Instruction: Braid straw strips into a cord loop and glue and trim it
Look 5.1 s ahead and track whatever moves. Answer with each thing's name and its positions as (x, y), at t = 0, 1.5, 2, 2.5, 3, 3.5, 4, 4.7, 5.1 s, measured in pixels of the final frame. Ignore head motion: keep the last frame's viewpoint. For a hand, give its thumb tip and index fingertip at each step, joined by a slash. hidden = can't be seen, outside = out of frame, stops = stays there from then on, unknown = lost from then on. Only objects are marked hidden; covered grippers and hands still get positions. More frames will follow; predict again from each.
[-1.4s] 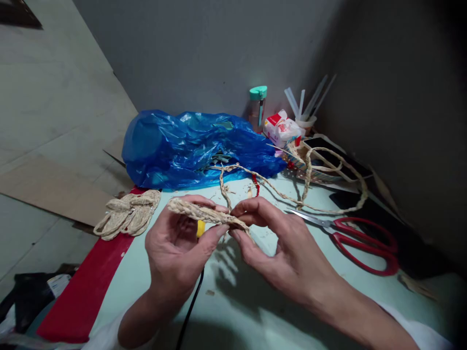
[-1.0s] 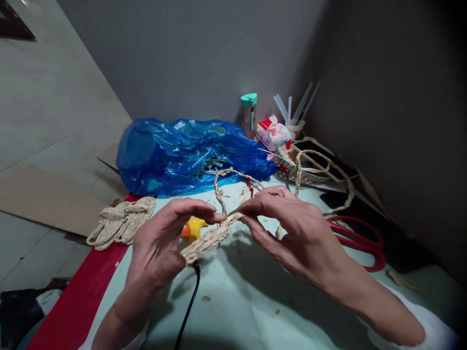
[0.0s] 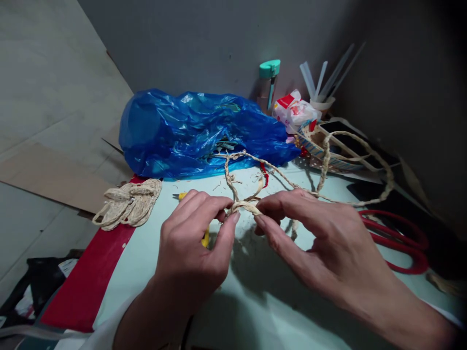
braided straw cord with coiled end: (241, 208) (224, 230) (229, 232) (241, 216) (240, 215) (243, 218) (246, 218) (251, 221) (243, 216)
left hand: (230, 214)/(233, 212) (213, 202)/(217, 207) (221, 200)/(224, 205) (242, 216)/(237, 185) (242, 210)/(233, 197) (241, 213)/(249, 203) (243, 214)/(251, 209) (250, 215)/(258, 212) (241, 211)/(244, 201)
right hand: (262, 217)/(258, 221) (233, 245)/(244, 266) (225, 248)/(241, 254) (239, 230)/(255, 238) (255, 230)/(256, 261) (250, 239)/(249, 265) (246, 231)/(266, 302) (243, 235)/(249, 311) (249, 236)/(247, 242)

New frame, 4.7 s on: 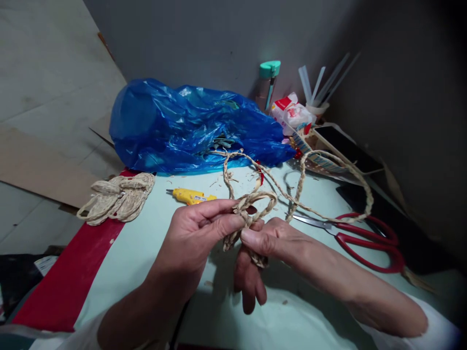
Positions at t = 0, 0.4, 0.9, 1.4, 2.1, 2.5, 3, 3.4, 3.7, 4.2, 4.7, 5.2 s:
braided straw cord with coiled end: (248, 218) (241, 213) (248, 220) (254, 229) (253, 223) (254, 225) (251, 234) (250, 238) (250, 239) (253, 225) (255, 237) (253, 239)
left hand: (248, 212)/(255, 209) (239, 207)/(242, 197) (244, 216)/(263, 223) (254, 227)/(269, 245) (247, 223)/(262, 236) (246, 223)/(260, 244) (239, 223)/(257, 217) (240, 226)/(261, 216) (244, 224)/(262, 218) (244, 214)/(251, 211) (250, 221)/(252, 240) (248, 219)/(248, 232)
right hand: (240, 231)/(244, 307) (246, 232)/(242, 239) (269, 211)/(256, 202) (269, 207)/(256, 207) (278, 204)/(257, 199) (274, 205)/(259, 202) (266, 230)/(258, 221) (263, 231)/(257, 221) (260, 223)/(252, 213) (270, 207)/(249, 187) (264, 210)/(241, 191) (255, 217)/(235, 185)

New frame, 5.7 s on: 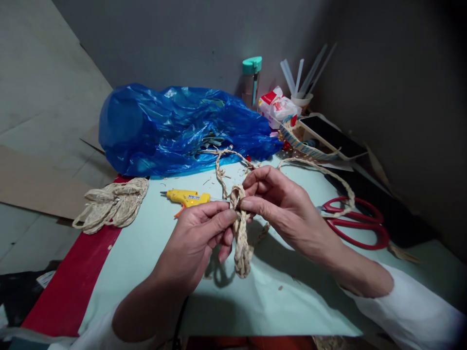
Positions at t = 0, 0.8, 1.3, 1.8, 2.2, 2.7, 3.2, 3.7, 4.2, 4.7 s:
braided straw cord with coiled end: (242, 231) (245, 236) (223, 213) (211, 197) (214, 198) (211, 194) (215, 185) (220, 187) (217, 209) (215, 213)
left hand: (243, 211)/(239, 225) (249, 219)/(249, 226) (223, 195)/(217, 208) (211, 187)/(212, 200) (212, 184)/(205, 201) (210, 185)/(207, 199) (216, 185)/(218, 192) (214, 189)/(214, 188) (215, 200)/(218, 194) (227, 204)/(223, 203)
right hand: (239, 201)/(246, 190) (235, 207)/(244, 203) (227, 219)/(227, 197) (233, 222)/(223, 199) (244, 210)/(227, 203) (236, 221)/(224, 200) (247, 211)/(233, 190) (253, 206)/(235, 193) (252, 235)/(229, 247) (239, 243)/(220, 235)

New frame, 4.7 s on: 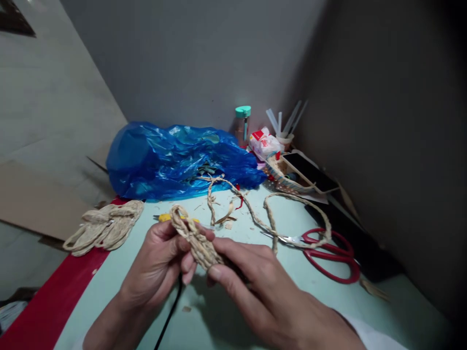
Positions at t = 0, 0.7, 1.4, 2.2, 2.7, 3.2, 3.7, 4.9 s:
braided straw cord with coiled end: (196, 241) (209, 225) (202, 211) (205, 219) (224, 219) (225, 220) (226, 220) (237, 232)
smartphone: (309, 172) (309, 172) (309, 172) (309, 172) (309, 172) (309, 172) (309, 172) (296, 164)
left hand: (204, 234)/(204, 232) (214, 217)/(208, 208) (204, 202)/(201, 196) (207, 210)/(202, 204) (230, 208)/(223, 200) (226, 212)/(224, 202) (227, 216)/(221, 207) (238, 220)/(233, 213)
right hand: (213, 269)/(198, 261) (215, 257)/(204, 244) (262, 193)/(254, 194) (260, 189)/(254, 191) (271, 175)/(261, 172) (314, 146)/(307, 145) (302, 151)/(304, 146) (297, 174)/(305, 159)

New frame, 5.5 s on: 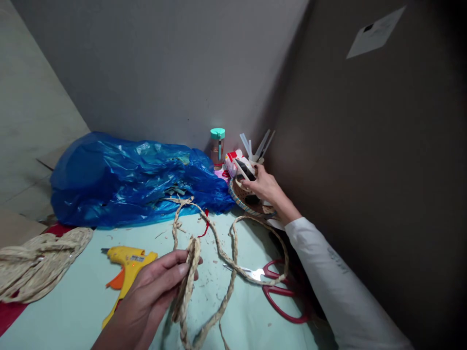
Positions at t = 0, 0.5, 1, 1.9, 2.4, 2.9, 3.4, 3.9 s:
braided straw cord with coiled end: (188, 279) (190, 280) (192, 281) (194, 284) stops
smartphone: (247, 171) (245, 184) (239, 178) (236, 179) (243, 182) (238, 179) (233, 181) (228, 182)
left hand: (194, 262)/(189, 253) (200, 264)/(194, 256) (202, 262)/(200, 255) (204, 265)/(198, 257) (206, 268)/(197, 261) (206, 266)/(197, 262) (206, 267)/(199, 263) (207, 269)/(204, 268)
right hand: (243, 181)/(253, 168) (242, 197)/(253, 186) (240, 195)/(247, 172) (235, 197)/(247, 170) (240, 196)/(254, 177) (233, 196)/(246, 175) (227, 206)/(247, 181) (221, 211)/(243, 183)

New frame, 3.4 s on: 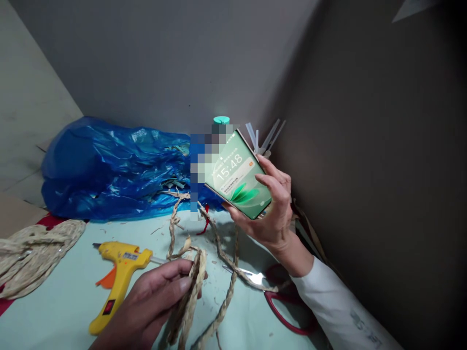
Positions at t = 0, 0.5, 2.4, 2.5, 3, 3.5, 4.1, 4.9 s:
braided straw cord with coiled end: (191, 294) (192, 294) hidden (189, 288) (188, 301) (180, 311) (155, 297) (165, 293)
smartphone: (238, 177) (232, 178) (258, 188) (261, 192) stops
right hand: (229, 205)/(255, 177) (221, 211)/(251, 180) (261, 188)/(265, 181) (270, 193)/(274, 186) unknown

